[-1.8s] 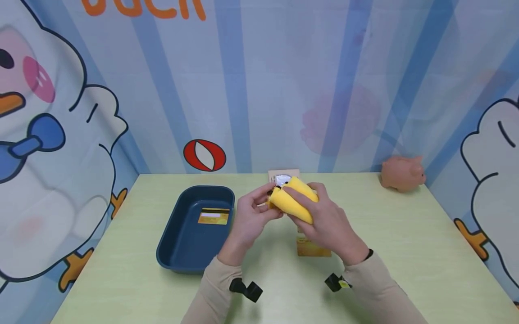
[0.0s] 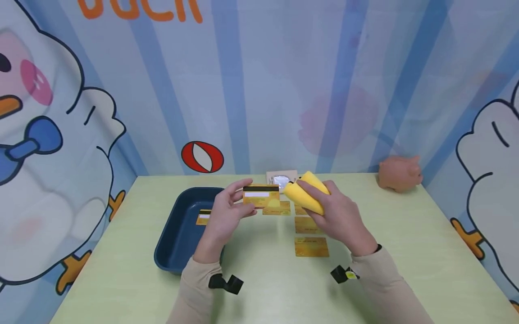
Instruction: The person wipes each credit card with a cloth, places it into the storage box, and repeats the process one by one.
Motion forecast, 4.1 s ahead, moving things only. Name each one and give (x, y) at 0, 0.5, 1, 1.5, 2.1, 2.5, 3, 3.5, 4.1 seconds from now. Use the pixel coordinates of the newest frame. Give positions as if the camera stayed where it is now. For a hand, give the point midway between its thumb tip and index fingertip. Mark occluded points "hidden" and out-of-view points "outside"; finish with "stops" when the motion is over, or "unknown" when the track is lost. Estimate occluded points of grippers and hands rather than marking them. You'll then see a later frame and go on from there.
gold credit card: (261, 196) (225, 196) (211, 208) (214, 214) (213, 217) stops
left hand: (254, 189) (223, 188) (209, 199) (215, 204) (214, 204) (213, 203) (222, 197) (254, 192) (274, 200)

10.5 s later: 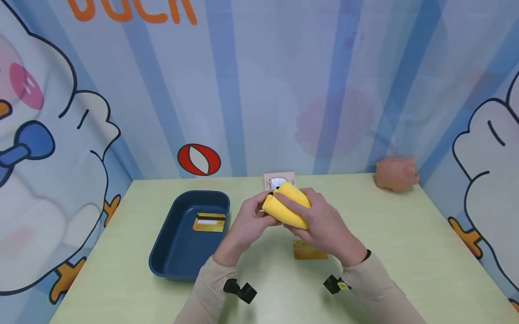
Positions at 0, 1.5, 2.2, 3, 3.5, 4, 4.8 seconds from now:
folded yellow cloth: (287, 205) (295, 201) (302, 196) (308, 191) (314, 187) stops
left hand: (281, 201) (268, 192) (262, 189) (261, 189) (262, 192) stops
right hand: (279, 208) (287, 203) (296, 197) (303, 192) (307, 187) stops

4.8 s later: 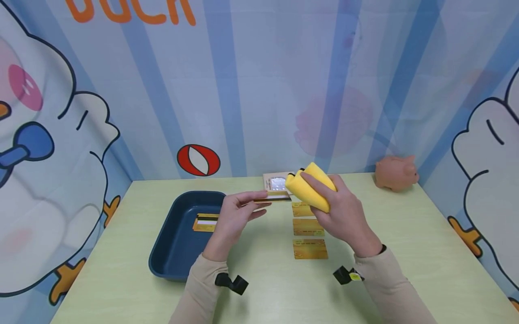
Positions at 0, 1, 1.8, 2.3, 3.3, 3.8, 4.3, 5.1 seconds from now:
folded yellow cloth: (311, 187) (310, 188) (293, 200) (286, 206) (291, 201) (298, 197) (303, 192) (303, 194)
gold credit card: (272, 199) (272, 197) (273, 208) (272, 205) (269, 200) (271, 197) (271, 192) (256, 196)
left hand: (263, 195) (266, 196) (276, 196) (276, 196) (272, 192) (266, 189) (260, 187) (246, 188)
right hand: (305, 187) (304, 188) (288, 200) (275, 208) (284, 202) (288, 198) (293, 195) (293, 196)

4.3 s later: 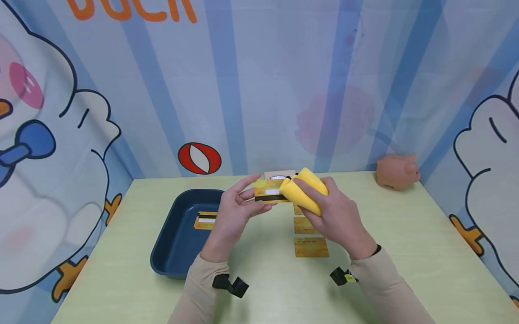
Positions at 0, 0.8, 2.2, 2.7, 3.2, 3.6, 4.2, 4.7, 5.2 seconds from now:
folded yellow cloth: (304, 191) (304, 192) (314, 186) stops
gold credit card: (272, 191) (257, 194) (198, 225) (204, 239) (205, 244) stops
left hand: (262, 185) (248, 186) (197, 210) (202, 221) (203, 222) (203, 221) (222, 201) (275, 211) (296, 216)
right hand: (294, 193) (294, 195) (304, 188) (303, 188) (303, 188) (303, 188) (305, 187) stops

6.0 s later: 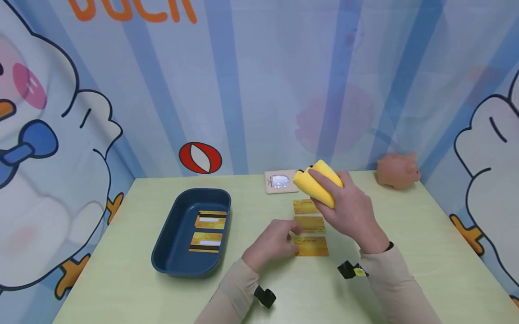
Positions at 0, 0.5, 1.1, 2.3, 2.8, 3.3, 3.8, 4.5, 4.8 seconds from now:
folded yellow cloth: (318, 184) (317, 184) (316, 185) (315, 186) (314, 187) (314, 187) (314, 187) (304, 193) (294, 201)
gold credit card: (311, 246) (311, 246) (311, 247) (311, 249) (313, 249) (309, 245) (302, 229) (287, 208) hidden
left hand: (297, 234) (297, 238) (298, 237) (299, 239) (300, 238) (298, 234) (291, 219) (280, 200) (282, 198)
right hand: (308, 185) (308, 186) (306, 187) (305, 188) (304, 188) (305, 189) (304, 188) (295, 195) (287, 203)

